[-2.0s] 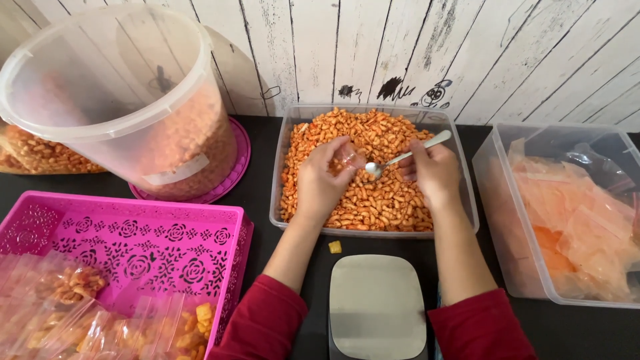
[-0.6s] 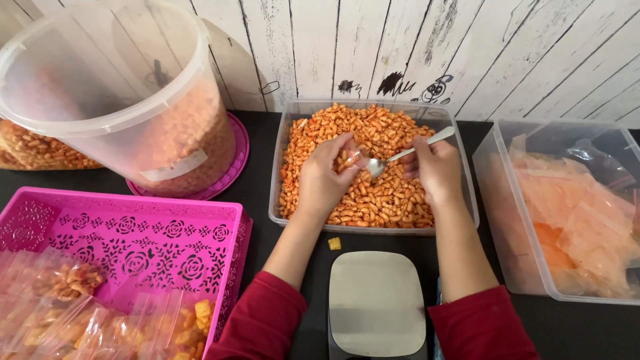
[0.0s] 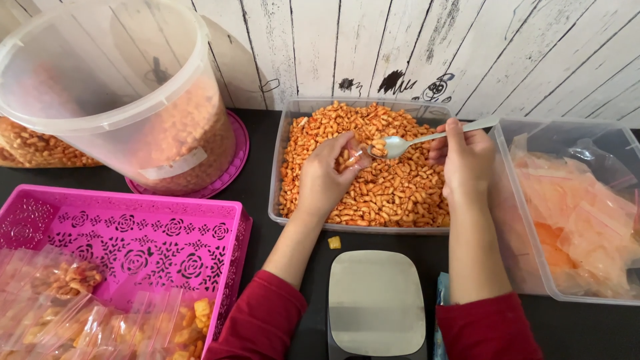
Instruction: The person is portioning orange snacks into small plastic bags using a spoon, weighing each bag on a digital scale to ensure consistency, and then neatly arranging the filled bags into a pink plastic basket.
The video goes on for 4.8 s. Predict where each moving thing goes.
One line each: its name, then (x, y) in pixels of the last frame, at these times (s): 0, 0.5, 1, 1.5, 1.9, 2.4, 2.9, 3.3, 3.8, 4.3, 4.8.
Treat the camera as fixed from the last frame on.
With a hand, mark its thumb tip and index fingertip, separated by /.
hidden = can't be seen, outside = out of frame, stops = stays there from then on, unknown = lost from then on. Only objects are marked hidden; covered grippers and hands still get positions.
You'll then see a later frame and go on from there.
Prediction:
metal spoon: (434, 136) (386, 154) (401, 195) (394, 202) stops
small clear plastic bag: (352, 157) (349, 161) (351, 180) (381, 243) (381, 307) (374, 301) (375, 304) (375, 297) (305, 301) (104, 268) (79, 275)
left hand: (367, 165)/(354, 134) (374, 162)/(357, 129) (344, 155)/(364, 143) (392, 227)/(388, 212) (369, 286)/(367, 279) (353, 271)/(341, 255) (373, 289)/(360, 248) (375, 293)/(368, 255) (293, 298)/(293, 294) (82, 279)/(89, 270) (58, 286)/(62, 284)
right hand: (455, 121)/(441, 132) (384, 153)/(379, 150) (396, 202)/(394, 191) (396, 233)/(394, 221) (403, 280)/(401, 275) (409, 283)/(409, 264) (394, 287)/(402, 262) (388, 282)/(391, 262) (318, 275)/(316, 264) (117, 240)/(102, 234) (87, 268)/(89, 241)

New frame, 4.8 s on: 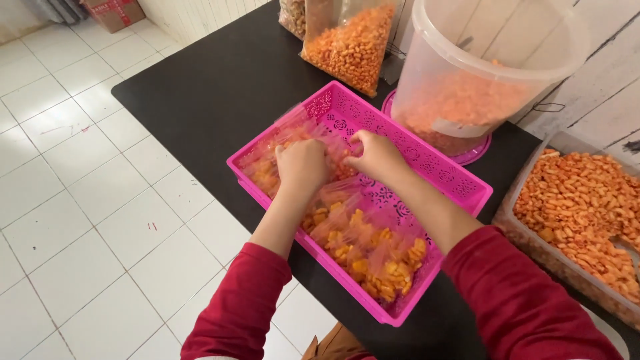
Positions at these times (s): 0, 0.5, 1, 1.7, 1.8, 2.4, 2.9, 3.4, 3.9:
metal spoon: (632, 258) (632, 258) (632, 258) (632, 258) (632, 258) (632, 258) (632, 258) (632, 258) outside
small clear plastic bag: (338, 162) (351, 169) stops
left hand: (329, 160)/(325, 160) (364, 155)/(352, 140) (622, 298)/(618, 263) outside outside outside outside outside outside
right hand: (345, 161)/(350, 143) (383, 164)/(382, 154) outside outside outside outside outside outside outside

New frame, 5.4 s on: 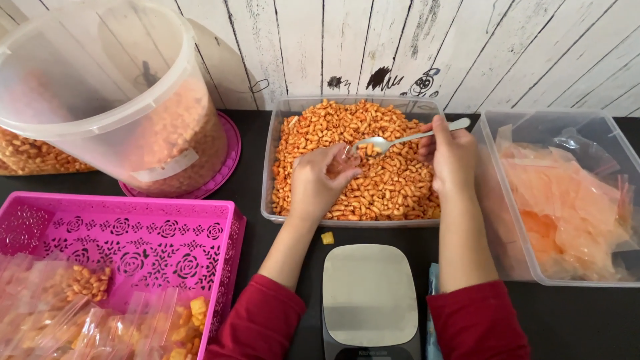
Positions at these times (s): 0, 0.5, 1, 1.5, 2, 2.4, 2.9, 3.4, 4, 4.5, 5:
metal spoon: (412, 137) (397, 136) (389, 148) (412, 140) (381, 145) (398, 145) (398, 148) (385, 142) (407, 148) (385, 204) (380, 201)
small clear plastic bag: (345, 160) (342, 161) (339, 159) (340, 159) (341, 160) (340, 157) (338, 159) (341, 158) (327, 148) (337, 173) (373, 249)
left hand: (365, 173)/(348, 147) (364, 172)/(343, 144) (368, 169)/(344, 139) (369, 171)/(344, 139) (365, 173)/(340, 137) (361, 168)/(337, 138) (361, 167)/(336, 137) (366, 169)/(341, 137) (349, 154)/(327, 129) (364, 181)/(334, 167) (379, 236)/(378, 228)
right hand: (438, 118)/(423, 130) (418, 120)/(409, 128) (401, 133)/(392, 144) (432, 124)/(419, 134) (387, 131)/(384, 139) (412, 125)/(406, 136) (415, 130)/(404, 142) (396, 125)/(386, 139) (410, 142)/(406, 142) (370, 242)/(376, 204) (389, 223)/(388, 214)

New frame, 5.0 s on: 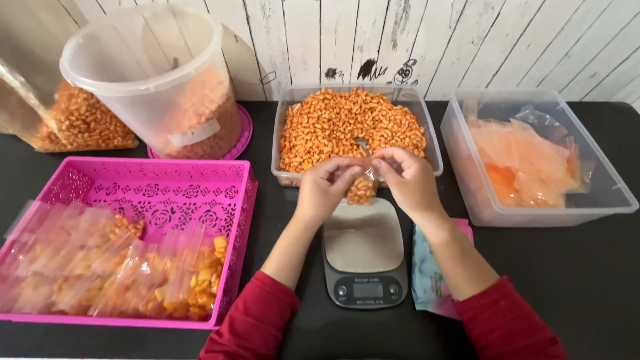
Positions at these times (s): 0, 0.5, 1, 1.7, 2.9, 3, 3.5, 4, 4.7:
small clear plastic bag: (362, 184) (358, 237) (356, 236) (358, 229) (122, 229) (133, 230) stops
left hand: (366, 169)/(364, 162) (352, 224)/(342, 209) (343, 210)/(335, 198) (340, 214)/(337, 210) (96, 240)/(86, 245) (98, 230)/(85, 234) (283, 154)/(269, 144) (494, 164)/(496, 151) (532, 153)/(530, 156)
right hand: (374, 160)/(372, 154) (371, 213)/(369, 201) (381, 211)/(378, 204) (357, 209)/(357, 194) (131, 226)/(132, 206) (140, 209)/(138, 193) (326, 166)/(324, 152) (537, 166)/(538, 156) (576, 176)/(561, 156)

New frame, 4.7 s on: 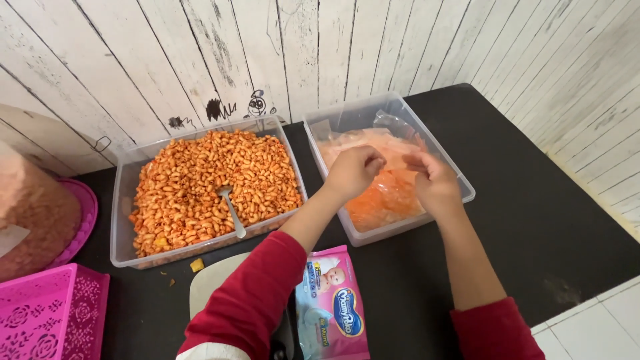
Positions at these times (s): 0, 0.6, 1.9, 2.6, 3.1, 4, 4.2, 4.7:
metal spoon: (232, 211) (232, 211) (232, 211) (232, 211) (232, 211) (230, 210) (226, 202) (236, 148)
small clear plastic bag: hidden (393, 178) (368, 174) (242, 190) (173, 183) (162, 176) stops
left hand: (383, 159)/(384, 161) (389, 182)/(391, 150) (343, 169)/(334, 157) (235, 176)/(234, 171) (190, 182)/(173, 181) (184, 177)/(155, 159) stops
right hand: (421, 174)/(405, 157) (399, 177)/(398, 169) (386, 183)/(398, 180) (244, 175)/(240, 168) (171, 180)/(166, 175) (223, 219)/(236, 206) (216, 205)/(220, 206) (235, 134)/(239, 139)

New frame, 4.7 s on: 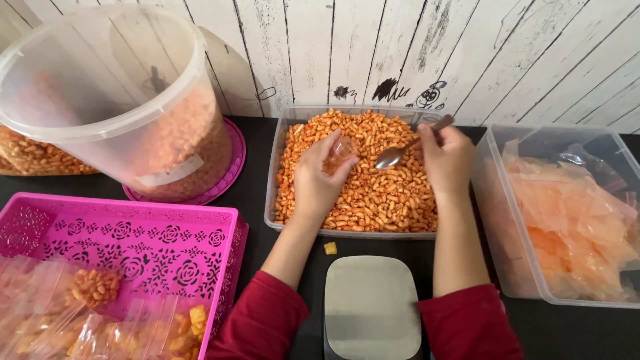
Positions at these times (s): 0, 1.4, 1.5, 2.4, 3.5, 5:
metal spoon: (413, 143) (402, 153) (395, 153) (390, 140) (431, 135) (373, 215)
small clear plastic bag: (340, 153) (350, 157) (350, 156) (350, 162) (352, 159) (350, 192)
left hand: (360, 161)/(339, 132) (371, 171)/(347, 136) (369, 169)/(345, 135) (373, 172)/(349, 137) (374, 172)/(349, 135) (343, 166)/(359, 137)
right hand: (421, 128)/(420, 134) (408, 139)/(405, 150) (401, 143)/(396, 151) (395, 130)/(392, 135) (457, 118)/(445, 128) (374, 231)/(376, 193)

